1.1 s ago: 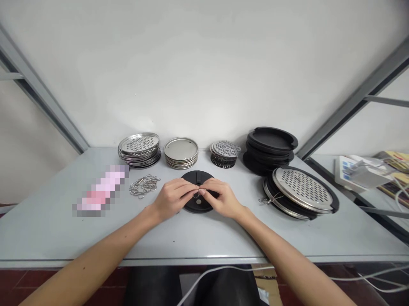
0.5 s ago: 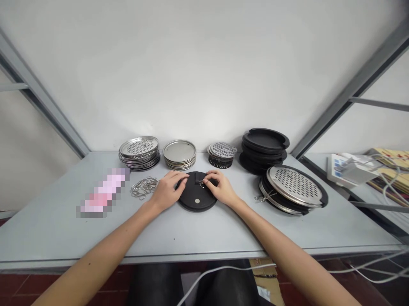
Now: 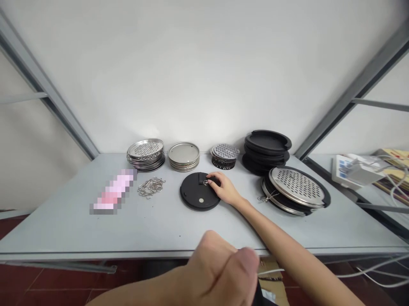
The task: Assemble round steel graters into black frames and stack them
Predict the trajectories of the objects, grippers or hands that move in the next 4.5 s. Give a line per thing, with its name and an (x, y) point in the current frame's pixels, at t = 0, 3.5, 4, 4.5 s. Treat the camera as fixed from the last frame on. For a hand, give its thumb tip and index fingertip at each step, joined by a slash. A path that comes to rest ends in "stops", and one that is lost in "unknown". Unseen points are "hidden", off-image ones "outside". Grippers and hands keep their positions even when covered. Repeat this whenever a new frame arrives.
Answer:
right hand: (210, 181)/(207, 178) (210, 184)/(207, 179) (213, 181)/(209, 177) (214, 183)/(213, 185)

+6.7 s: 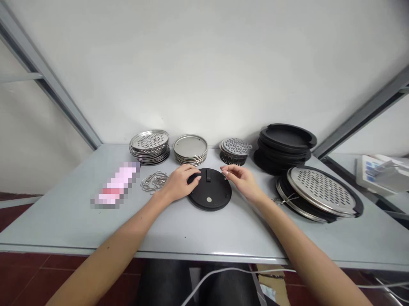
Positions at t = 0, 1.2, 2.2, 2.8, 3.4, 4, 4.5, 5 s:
small metal wire clip: (226, 174) (215, 184) (213, 177) (213, 170) (207, 169) stops
left hand: (199, 177)/(203, 174) (212, 180)/(213, 181) (209, 176)/(209, 176) (208, 186)/(209, 175) (207, 173)/(206, 167) (211, 177)/(208, 172) stops
right hand: (223, 171)/(222, 171) (215, 182)/(215, 180) (214, 181)/(210, 178) (219, 168)/(213, 167) (215, 170)/(208, 167) (216, 171)/(208, 171) stops

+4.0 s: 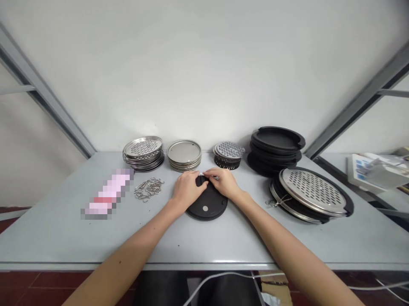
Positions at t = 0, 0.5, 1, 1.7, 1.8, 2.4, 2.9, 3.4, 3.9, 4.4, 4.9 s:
round steel grater in black frame: (206, 197) (206, 198) (206, 198) (205, 197) (204, 198) (205, 198) (204, 198) (206, 198) (205, 189) (199, 179) (193, 174)
small metal wire clip: (201, 174) (202, 175) (202, 175) (202, 175) (202, 175) (204, 176) (205, 175) (212, 174) (210, 176) hidden hidden
left hand: (205, 182)/(202, 177) (205, 182)/(202, 177) (205, 182)/(202, 178) (205, 182)/(203, 178) (205, 182)/(203, 178) (205, 182)/(204, 175) (205, 181)/(205, 173) (211, 236)/(222, 197) (206, 198)/(207, 182) (190, 176)/(194, 172) (181, 166)/(186, 166)
right hand: (209, 176)/(201, 176) (209, 176)/(202, 178) (207, 175)/(203, 179) (209, 176)/(204, 181) (209, 176)/(203, 180) (212, 177)/(204, 178) (212, 175)/(206, 175) (213, 170)/(212, 171) (212, 171)/(211, 171) (211, 170)/(208, 173) (216, 161)/(209, 169)

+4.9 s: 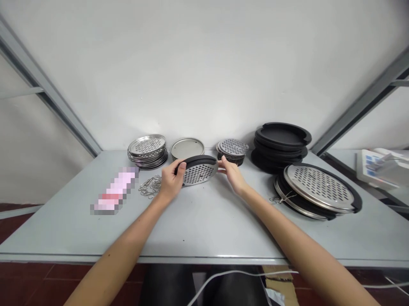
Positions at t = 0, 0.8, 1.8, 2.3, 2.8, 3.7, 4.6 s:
round steel grater in black frame: (197, 171) (216, 187) (212, 179) (214, 173) (218, 177) hidden (328, 181)
left hand: (184, 163)/(189, 163) (209, 219)/(220, 182) (205, 190)/(205, 173) (198, 175)/(200, 165) (202, 183)/(206, 170) (191, 174)/(198, 169) (196, 177)/(201, 177)
right hand: (220, 157)/(212, 166) (218, 166)/(220, 172) (219, 187)/(213, 174) (233, 170)/(221, 166) (228, 183)/(219, 174) unknown

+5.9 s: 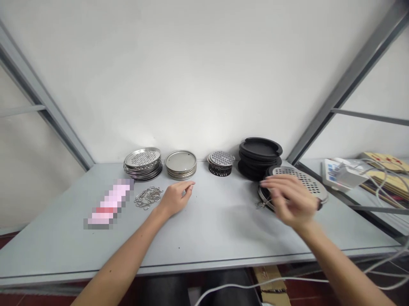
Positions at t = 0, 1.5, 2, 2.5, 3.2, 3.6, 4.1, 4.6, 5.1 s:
left hand: (192, 188)/(196, 185) (191, 188)/(195, 187) (192, 189)/(196, 189) (190, 187)/(194, 187) (175, 177)/(180, 168) (175, 175)/(181, 170) (175, 174)/(181, 173) (175, 173)/(180, 168) (178, 174)/(183, 172)
right hand: (271, 192)/(262, 189) (216, 179)/(213, 173) (221, 176)/(220, 167) (217, 180)/(218, 169) (209, 191)/(207, 183) stops

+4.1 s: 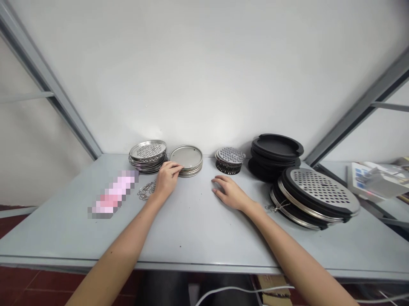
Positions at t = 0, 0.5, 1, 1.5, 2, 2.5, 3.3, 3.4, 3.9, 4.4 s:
plain round steel plate: (186, 156) (187, 157) (187, 157) (206, 166) (210, 179) (206, 181) (205, 186) (204, 187) stops
left hand: (180, 168)/(186, 167) (180, 167)/(185, 163) (183, 168)/(188, 167) (194, 179)/(200, 177) (201, 189)/(206, 188) (200, 190)/(205, 190) (201, 198)/(206, 199) (203, 202)/(207, 202) (202, 199)/(203, 185) (202, 197)/(203, 184)
right hand: (215, 189)/(211, 181) (216, 190)/(211, 181) (215, 190)/(212, 181) (223, 178)/(232, 156) (226, 180)/(220, 173) (221, 185)/(214, 175) (223, 179)/(216, 173) (219, 182)/(214, 177) (235, 169)/(233, 164) (230, 172)/(231, 164)

